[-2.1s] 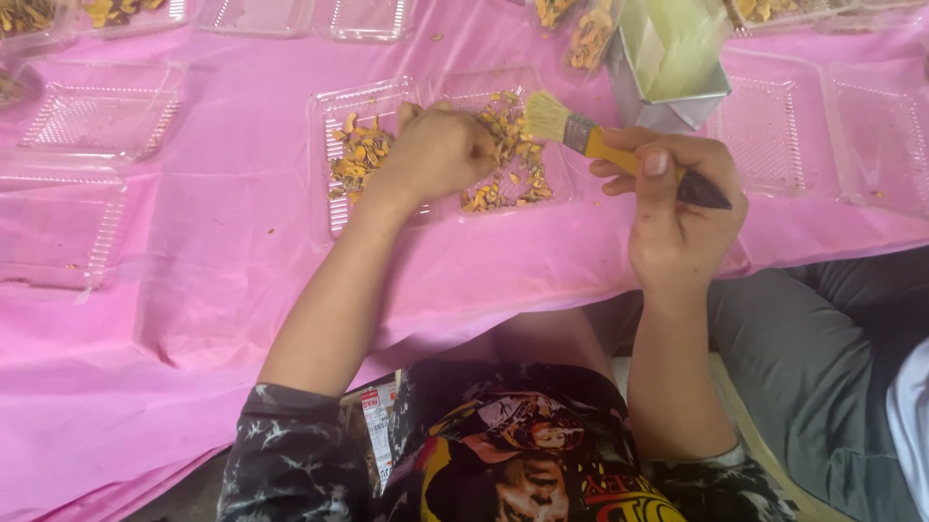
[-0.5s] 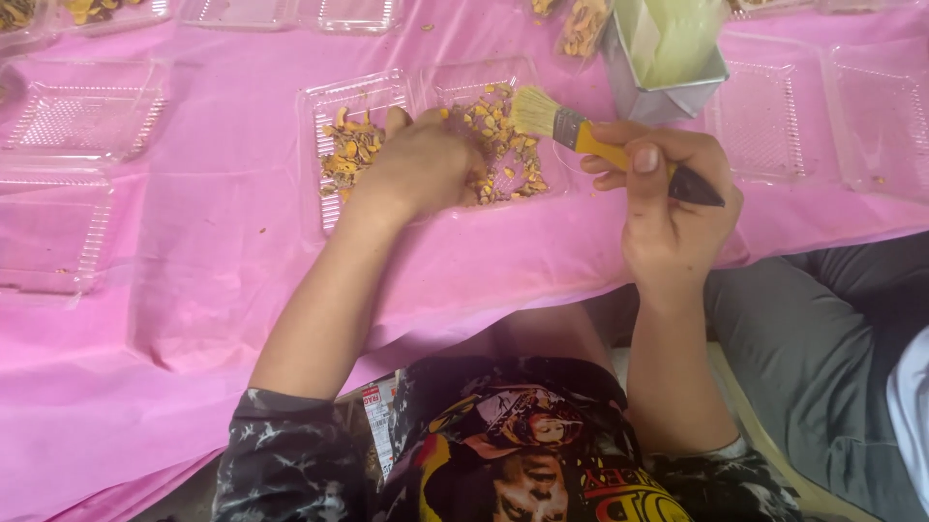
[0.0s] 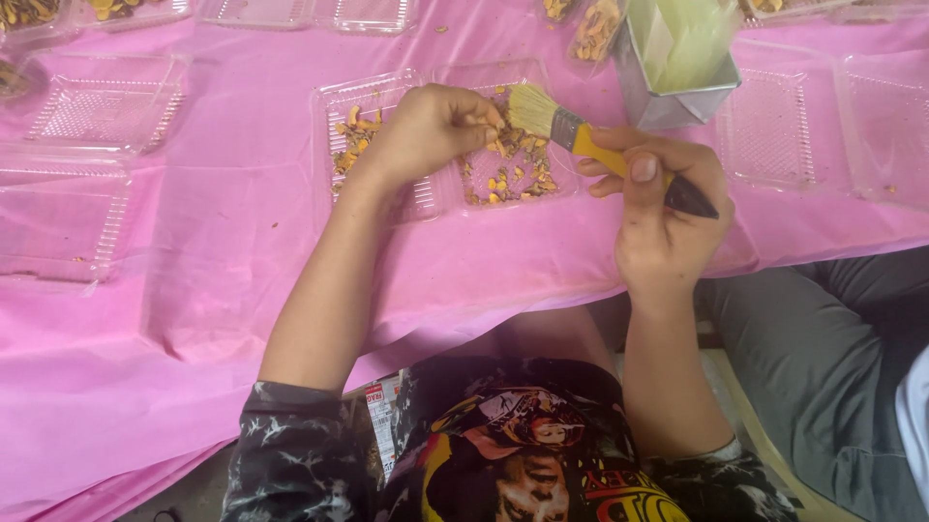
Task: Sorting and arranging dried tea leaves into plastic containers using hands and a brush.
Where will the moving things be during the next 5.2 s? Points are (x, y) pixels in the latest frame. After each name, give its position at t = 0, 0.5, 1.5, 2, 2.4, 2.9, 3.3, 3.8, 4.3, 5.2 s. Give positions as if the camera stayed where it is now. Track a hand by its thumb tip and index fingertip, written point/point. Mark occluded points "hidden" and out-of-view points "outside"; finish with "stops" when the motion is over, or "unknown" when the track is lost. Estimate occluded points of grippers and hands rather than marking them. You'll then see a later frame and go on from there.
yellow-handled brush: (610, 154) (587, 159) (566, 145) (606, 145) (641, 145) (624, 145) (560, 156) (631, 143) (658, 162) (577, 147)
dried orange tea piece: hidden hidden hidden hidden hidden (492, 104) (482, 76) hidden hidden hidden
left hand: (494, 137)/(501, 129) (487, 117)/(495, 110) (479, 102)/(491, 91) (415, 79)/(417, 80) (477, 143)/(461, 156) (492, 115)/(490, 117) (479, 93)/(485, 80) (383, 111)/(387, 124) (488, 127)/(466, 136) (510, 68)/(519, 71)
right hand: (643, 161)/(634, 154) (599, 156)/(581, 148) (596, 173)/(581, 147) (631, 156)/(618, 140) (686, 151)/(678, 144) (664, 169)/(653, 159) (602, 155)/(585, 149) (666, 139)/(657, 139) (707, 158)/(694, 155) (616, 151)/(600, 143)

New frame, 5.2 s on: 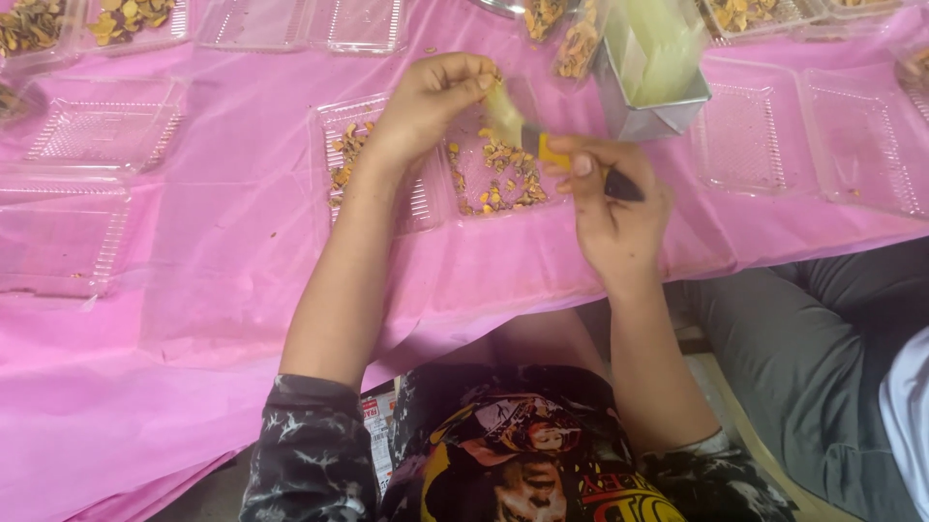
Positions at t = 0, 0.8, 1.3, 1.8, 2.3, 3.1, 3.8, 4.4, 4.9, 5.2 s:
yellow-handled brush: (560, 154) (604, 146) (623, 153) (630, 156) (623, 156) (576, 165) (556, 160) (622, 167) (605, 156) (578, 152)
left hand: (496, 84)/(505, 86) (378, 124)/(389, 143) (480, 147)/(478, 163) (479, 140)/(475, 161) (471, 156)/(466, 169) (497, 100)/(511, 96) (487, 93)/(502, 91) (499, 195)/(488, 164) (493, 126)/(497, 132) (481, 103)/(498, 96)
right hand: (597, 157)/(582, 150) (632, 148)/(620, 145) (657, 151)/(646, 153) (669, 152)/(658, 152) (659, 153)/(651, 151) (606, 162)/(587, 150) (581, 183)/(567, 164) (654, 175)/(638, 162) (632, 179)/(618, 163) (597, 183)/(579, 164)

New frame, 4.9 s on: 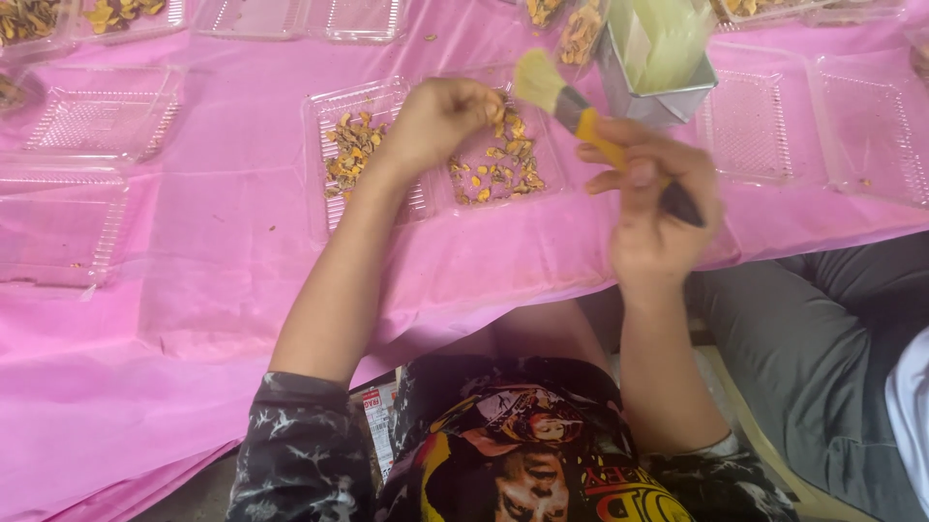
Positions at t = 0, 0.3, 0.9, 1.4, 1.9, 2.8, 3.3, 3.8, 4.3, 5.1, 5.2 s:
yellow-handled brush: (607, 141) (578, 137) (599, 155) (621, 164) (624, 167) (626, 160) (567, 150) (604, 147) (613, 154) (545, 162) (570, 158)
left hand: (494, 113)/(498, 119) (481, 89)/(498, 82) (379, 117)/(385, 119) (437, 167)/(434, 166) (430, 144)/(443, 146) (478, 133)/(462, 132) (482, 123)/(492, 103) (427, 130)/(424, 133) (488, 138)/(478, 157) (468, 130)/(465, 139) (472, 129)/(459, 137)
right hand: (634, 164)/(620, 148) (597, 168)/(580, 149) (624, 161)/(607, 147) (655, 169)/(642, 160) (658, 168)/(644, 164) (659, 160)/(650, 159) (575, 168)/(563, 169) (631, 156)/(620, 150) (645, 158)/(637, 152) (564, 169)/(553, 159) (584, 165)/(572, 155)

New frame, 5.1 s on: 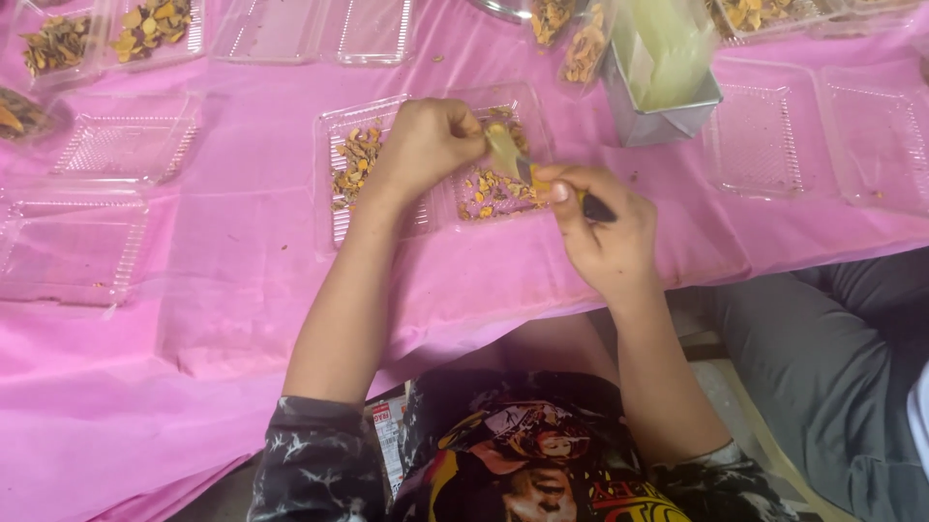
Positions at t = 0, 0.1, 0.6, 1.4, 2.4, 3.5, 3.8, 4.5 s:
yellow-handled brush: (547, 181) (571, 178) (580, 190) (618, 171) (588, 172) (561, 184) (558, 190) (603, 177)
dried orange tea piece: (491, 135) (492, 136) (460, 102) hidden hidden hidden hidden hidden
dried orange tea piece: hidden hidden hidden hidden hidden (494, 106) (464, 89) hidden
left hand: (473, 149)/(469, 157) (476, 148)/(464, 156) (461, 105)/(437, 119) (496, 156)/(484, 166) (377, 146)/(395, 137) (492, 108)/(505, 104) (459, 91)/(468, 80) (495, 164)/(505, 155)
right hand: (566, 188)/(555, 179) (585, 186)/(573, 174) (617, 190)/(595, 185) (652, 181)/(640, 175) (620, 175)/(606, 170) (585, 171)/(575, 173) (581, 184)/(568, 177) (642, 179)/(623, 182)

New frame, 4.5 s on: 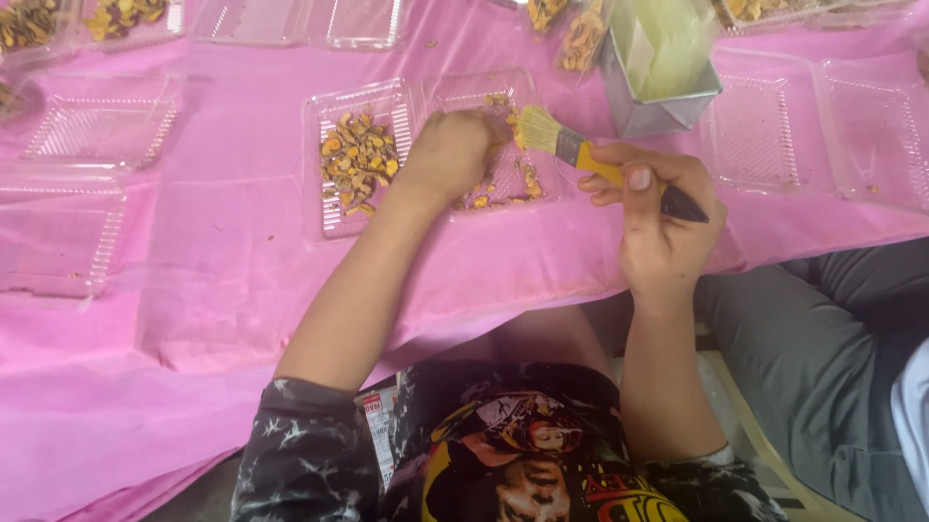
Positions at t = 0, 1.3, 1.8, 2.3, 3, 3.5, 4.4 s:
yellow-handled brush: (604, 165) (599, 164) (592, 152) (544, 164) (584, 167) (574, 150) (571, 168)
dried orange tea piece: hidden hidden (505, 114) (473, 83) hidden hidden hidden
left hand: (490, 152)/(500, 143) (476, 147)/(482, 119) (503, 114)/(506, 96) (476, 89)/(478, 70) (494, 188)/(482, 158) (492, 123)/(498, 120) (455, 195)/(435, 176)
right hand: (644, 168)/(623, 170) (634, 170)/(623, 158) (619, 163)/(618, 151) (572, 155)/(559, 155) (621, 168)/(607, 170) (604, 154)/(594, 151) (594, 163)/(581, 161)

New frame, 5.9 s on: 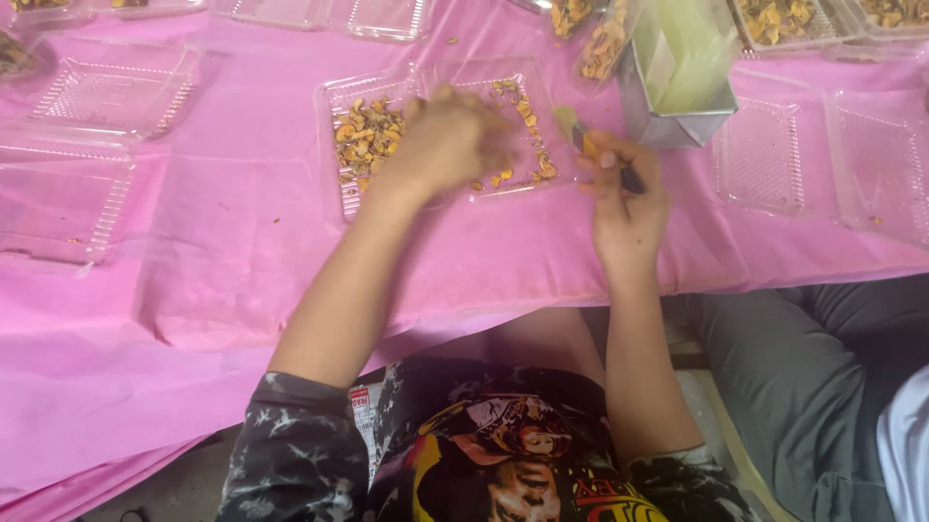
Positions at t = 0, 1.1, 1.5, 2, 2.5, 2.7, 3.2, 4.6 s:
yellow-handled brush: (598, 151) (598, 171) (588, 154) (616, 159) (578, 165) (577, 166) (577, 165) (553, 153)
left hand: (493, 160)/(501, 137) (383, 123)/(391, 115) (498, 194)/(523, 172) (510, 206)/(527, 202) (526, 204)/(545, 182) (530, 190)/(545, 186) (503, 158)/(502, 166) (503, 204)/(519, 205)
right hand: (611, 154)/(604, 144) (626, 181)/(613, 171) (609, 161)/(597, 158) (637, 167)/(627, 165) (588, 166)/(575, 168) (584, 173)/(574, 166) (589, 177)/(577, 161) (584, 147)/(570, 152)

